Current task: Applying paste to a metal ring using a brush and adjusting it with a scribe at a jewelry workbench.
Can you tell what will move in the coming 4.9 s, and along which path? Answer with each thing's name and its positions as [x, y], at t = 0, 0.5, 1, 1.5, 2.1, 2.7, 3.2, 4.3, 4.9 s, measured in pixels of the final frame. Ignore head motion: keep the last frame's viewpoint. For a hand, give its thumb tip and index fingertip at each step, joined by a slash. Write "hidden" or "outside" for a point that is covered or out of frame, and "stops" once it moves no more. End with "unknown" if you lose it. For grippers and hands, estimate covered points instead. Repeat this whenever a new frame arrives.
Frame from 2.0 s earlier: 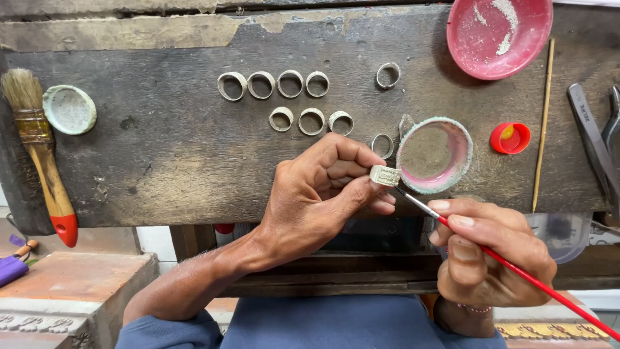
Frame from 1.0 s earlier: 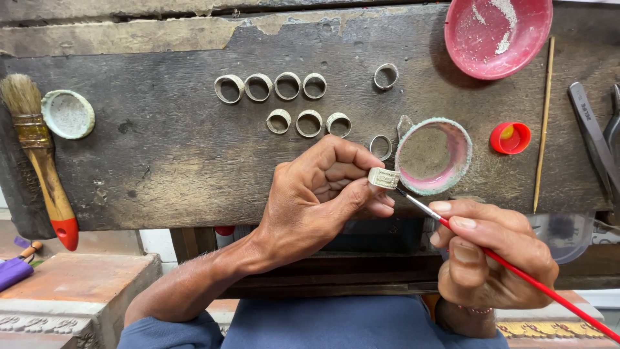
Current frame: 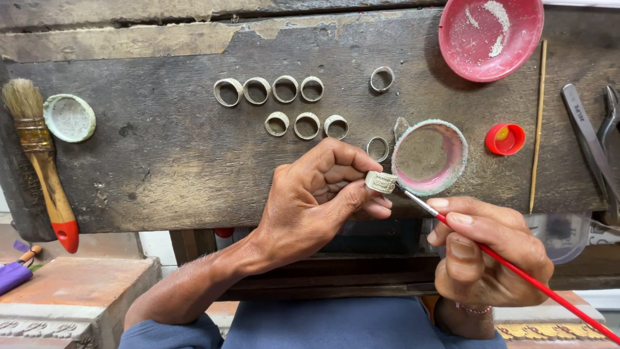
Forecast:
thin red paintbrush: [509, 265] [506, 262] [505, 260] [504, 261] [508, 254] [521, 225] [517, 224] [512, 224] [509, 257]
right hand: [465, 232]/[461, 225] [469, 231]/[466, 224] [468, 234]/[467, 225] [467, 230]/[464, 225] [474, 232]/[474, 220] [468, 191]/[463, 182] [459, 188]/[458, 177] [464, 189]/[459, 186] [471, 226]/[471, 222]

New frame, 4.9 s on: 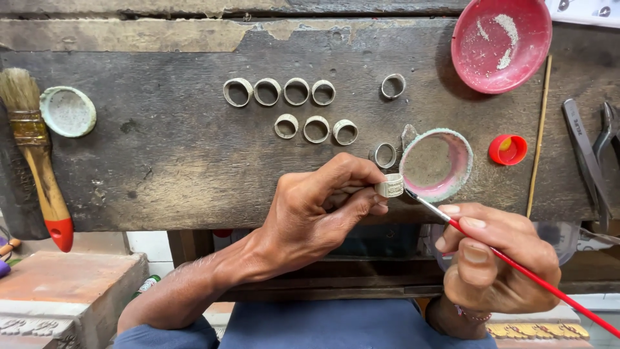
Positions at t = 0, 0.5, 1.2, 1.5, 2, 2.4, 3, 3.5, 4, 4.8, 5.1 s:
wide patterned silver ring: [390, 185] [390, 185] [391, 187] [391, 186] [391, 187] [392, 186] [392, 187] [396, 188] [405, 188] [403, 187] [395, 186]
thin red paintbrush: [513, 265] [511, 263] [509, 263] [510, 264] [509, 265] [507, 264] [508, 265] [523, 272] [600, 300] [588, 236] [600, 245]
steel tweezers: [587, 158] [587, 158] [587, 158] [587, 158] [587, 158] [587, 158] [587, 158] [587, 158] [587, 158] [589, 158] [589, 180]
left hand: [374, 194]/[379, 186] [376, 194]/[379, 186] [375, 195]/[381, 191] [376, 195]/[380, 191] [376, 195]/[381, 193] [376, 195]/[381, 191] [378, 198]/[380, 194] [380, 198]/[384, 190] [383, 203]/[395, 184] [388, 200]/[389, 190] [383, 197]/[381, 192]
right hand: [476, 234]/[476, 229] [468, 229]/[464, 221] [467, 230]/[462, 221] [469, 236]/[468, 225] [467, 234]/[466, 224] [466, 232]/[462, 224] [468, 234]/[460, 222] [473, 237]/[469, 223] [604, 256]/[590, 233] [595, 183]/[608, 181] unknown

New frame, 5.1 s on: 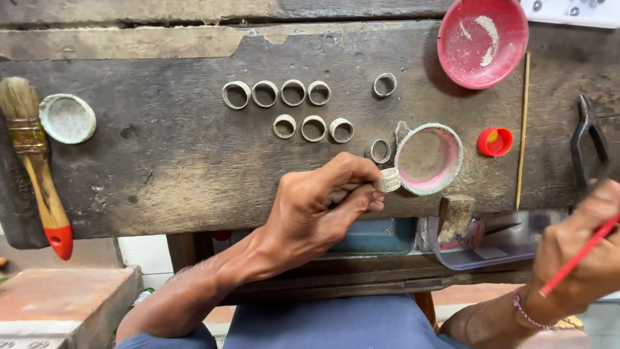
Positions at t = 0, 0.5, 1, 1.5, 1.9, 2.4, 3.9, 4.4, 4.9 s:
thin red paintbrush: [585, 229] [609, 246] [558, 240] [549, 253] [515, 241] [480, 240] [474, 240] [470, 238] [469, 237]
steel tweezers: [571, 168] [573, 206] [554, 216] [552, 227] [530, 260] [493, 260] [484, 255] [479, 254] [478, 255]

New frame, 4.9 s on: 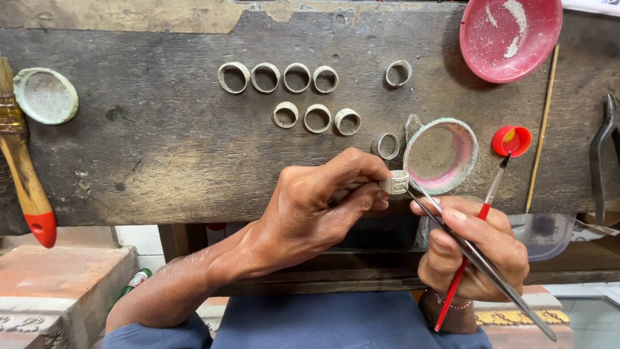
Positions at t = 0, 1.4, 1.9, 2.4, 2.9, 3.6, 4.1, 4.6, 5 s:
right hand: [446, 228]/[453, 216] [446, 230]/[454, 216] [443, 222]/[455, 212] [437, 228]/[457, 209] [445, 230]/[434, 210] [448, 227]/[421, 209] [446, 234]/[432, 216] [431, 233]/[457, 215] [444, 233]/[438, 219]

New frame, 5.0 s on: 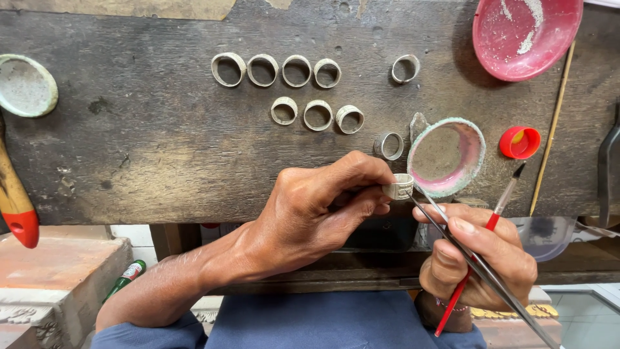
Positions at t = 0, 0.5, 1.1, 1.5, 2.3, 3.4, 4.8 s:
right hand: [450, 233]/[444, 218] [444, 229]/[449, 213] [453, 226]/[421, 209] [457, 230]/[428, 209] [446, 237]/[460, 223] [453, 233]/[434, 215] [457, 228]/[425, 209]

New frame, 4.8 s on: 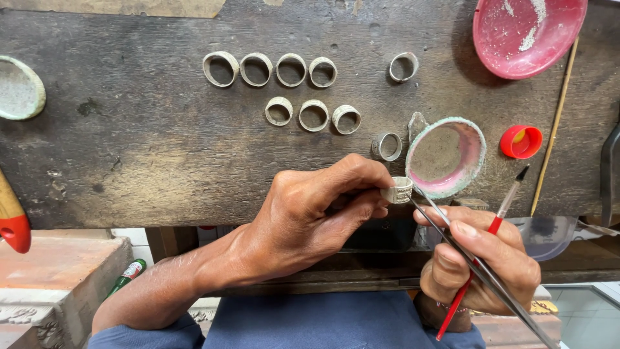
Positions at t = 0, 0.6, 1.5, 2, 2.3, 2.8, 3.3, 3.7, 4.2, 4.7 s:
wide patterned silver ring: [399, 190] [398, 189] [398, 190] [398, 190] [401, 188] [403, 188] [405, 189] [401, 187] [400, 180] [397, 173]
thin red paintbrush: [482, 252] [483, 252] [483, 253] [484, 253] [481, 252] [477, 251] [514, 275] [612, 259] [612, 221] [605, 267]
steel tweezers: [488, 274] [489, 274] [489, 275] [489, 276] [487, 272] [485, 273] [529, 295] outside [610, 175] [617, 179]
left hand: [378, 197]/[385, 190] [376, 198]/[384, 189] [377, 199]/[384, 190] [378, 198]/[384, 191] [379, 198]/[387, 192] [380, 200]/[385, 195] [387, 203]/[390, 197] [382, 201]/[386, 195] [382, 194]/[386, 188] [376, 190]/[385, 177]
right hand: [456, 228]/[424, 210] [453, 231]/[452, 220] [449, 229]/[450, 217] [452, 237]/[449, 222] [442, 238]/[457, 217] [434, 236]/[462, 214] [524, 316]/[506, 258] outside [603, 170]/outside [606, 249]/[613, 198]

